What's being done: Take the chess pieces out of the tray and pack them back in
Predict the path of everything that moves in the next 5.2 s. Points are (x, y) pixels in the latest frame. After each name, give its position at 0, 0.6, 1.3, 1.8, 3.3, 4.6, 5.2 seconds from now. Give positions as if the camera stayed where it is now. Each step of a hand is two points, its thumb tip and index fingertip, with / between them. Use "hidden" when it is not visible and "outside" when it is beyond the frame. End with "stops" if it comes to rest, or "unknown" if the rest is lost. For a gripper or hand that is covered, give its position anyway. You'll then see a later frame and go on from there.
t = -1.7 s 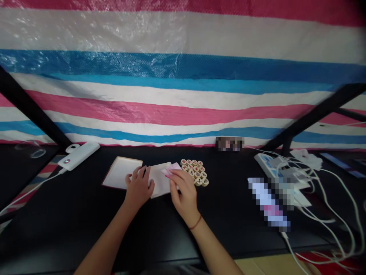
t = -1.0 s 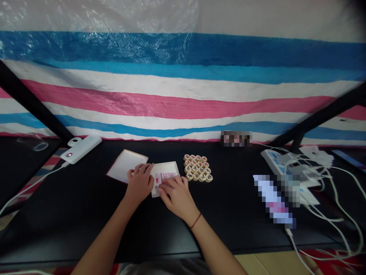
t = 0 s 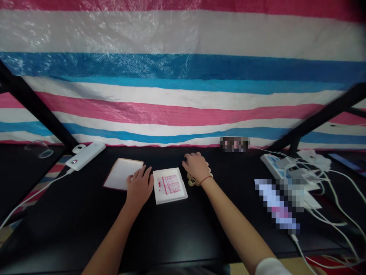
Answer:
white square tray: (170, 186) (170, 185) (168, 190) (169, 190) (169, 194) stops
round wooden chess piece: hidden (179, 163) (161, 178) (157, 180) hidden (159, 185) (159, 185)
left hand: (150, 175)/(152, 167) (162, 183)/(163, 169) (158, 184)/(163, 170) (160, 181)/(165, 175) (159, 182)/(165, 176) (162, 181)/(164, 174) (167, 185)/(168, 182)
right hand: (184, 161)/(185, 159) (178, 163)/(176, 161) (163, 181)/(159, 178) (165, 178)/(160, 175) (193, 158)/(195, 149) (164, 179)/(163, 174) (169, 175)/(167, 171)

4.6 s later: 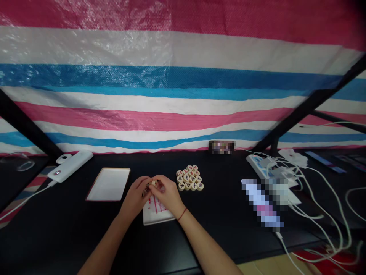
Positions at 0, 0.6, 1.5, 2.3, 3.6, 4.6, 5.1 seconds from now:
round wooden chess piece: hidden hidden hidden hidden (180, 166) (173, 177) (168, 182)
left hand: (151, 188)/(153, 180) (156, 191)/(157, 188) (154, 195)/(157, 181) (153, 193)/(159, 187) (153, 195)/(158, 185) (159, 190)/(160, 189) (160, 193)/(164, 185)
right hand: (152, 186)/(151, 180) (157, 181)/(155, 177) (159, 193)/(156, 191) (165, 181)/(162, 179) (179, 166)/(178, 163) (172, 171)/(170, 173) (168, 183)/(164, 178)

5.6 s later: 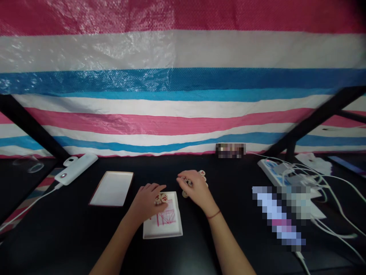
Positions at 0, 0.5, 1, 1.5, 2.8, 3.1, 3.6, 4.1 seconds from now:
round wooden chess piece: hidden (198, 167) (175, 187) (169, 195) stops
left hand: (163, 203)/(166, 187) (164, 200)/(168, 191) (164, 200)/(167, 192) (164, 200)/(165, 191) (168, 198)/(170, 192) (167, 197)/(168, 186) (160, 194)/(162, 187) (160, 194)/(162, 188)
right hand: (178, 178)/(176, 177) (196, 172)/(196, 169) (174, 189)/(171, 183) (169, 199)/(164, 195) (174, 193)/(170, 196) (193, 177)/(188, 175) (184, 172)/(184, 170) (190, 176)/(188, 174)

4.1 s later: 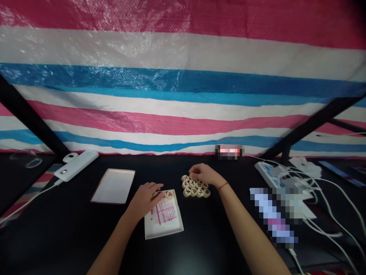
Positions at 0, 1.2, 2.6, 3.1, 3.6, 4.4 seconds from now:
white square tray: (163, 215) (163, 215) (162, 212) (166, 206) (167, 204) (168, 202)
round wooden chess piece: hidden (181, 175) (171, 177) (163, 185) (165, 187) (156, 193)
left hand: (163, 193)/(164, 187) (160, 192)/(162, 184) (151, 197)/(155, 192) (157, 193)/(158, 185) (157, 194)/(159, 183) (158, 201)/(160, 187)
right hand: (191, 176)/(189, 174) (178, 177)/(179, 174) (169, 179)/(170, 176) (161, 188)/(158, 182) (162, 191)/(160, 186) (165, 200)/(159, 196)

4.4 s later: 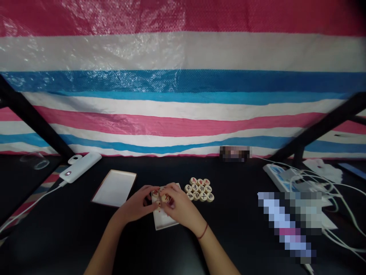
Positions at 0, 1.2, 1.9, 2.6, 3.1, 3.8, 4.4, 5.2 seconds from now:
round wooden chess piece: hidden hidden (192, 178) (172, 187) (175, 184) (180, 181) (170, 195) (164, 199)
left hand: (158, 204)/(161, 190) (158, 203)/(164, 187) (161, 202)/(163, 185) (166, 199)/(169, 185) (162, 196)/(164, 192) (157, 190)/(161, 181) (164, 204)/(167, 186) (162, 203)/(167, 186)
right hand: (165, 204)/(159, 199) (163, 199)/(158, 201) (191, 181)/(190, 177) (170, 190)/(168, 185) (172, 186)/(173, 182) (178, 181)/(178, 178) (173, 198)/(168, 194) (195, 177)/(195, 175)

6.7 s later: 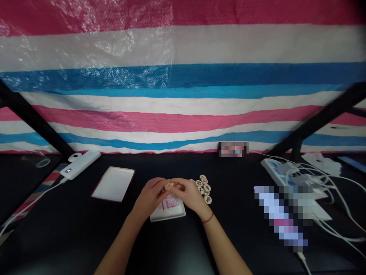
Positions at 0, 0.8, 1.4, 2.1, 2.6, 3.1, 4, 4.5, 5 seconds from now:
round wooden chess piece: (169, 186) (175, 186) (169, 194) (169, 193) (169, 193) hidden hidden hidden hidden
round wooden chess piece: hidden hidden hidden hidden (203, 176) (191, 181) (172, 195) (172, 192) (173, 192)
left hand: (168, 190)/(170, 182) (168, 198)/(170, 181) (167, 198)/(171, 183) (168, 196)/(171, 183) (167, 196)/(171, 184) (166, 196)/(172, 192) (167, 196)/(172, 186) (166, 197)/(170, 183) (166, 197)/(170, 184)
right hand: (167, 187)/(167, 183) (174, 189)/(170, 182) (167, 196)/(166, 196) (199, 175)/(202, 168) (200, 176)/(200, 174) (192, 181)/(190, 178) (174, 201)/(169, 196) (174, 196)/(172, 193) (212, 188)/(208, 185)

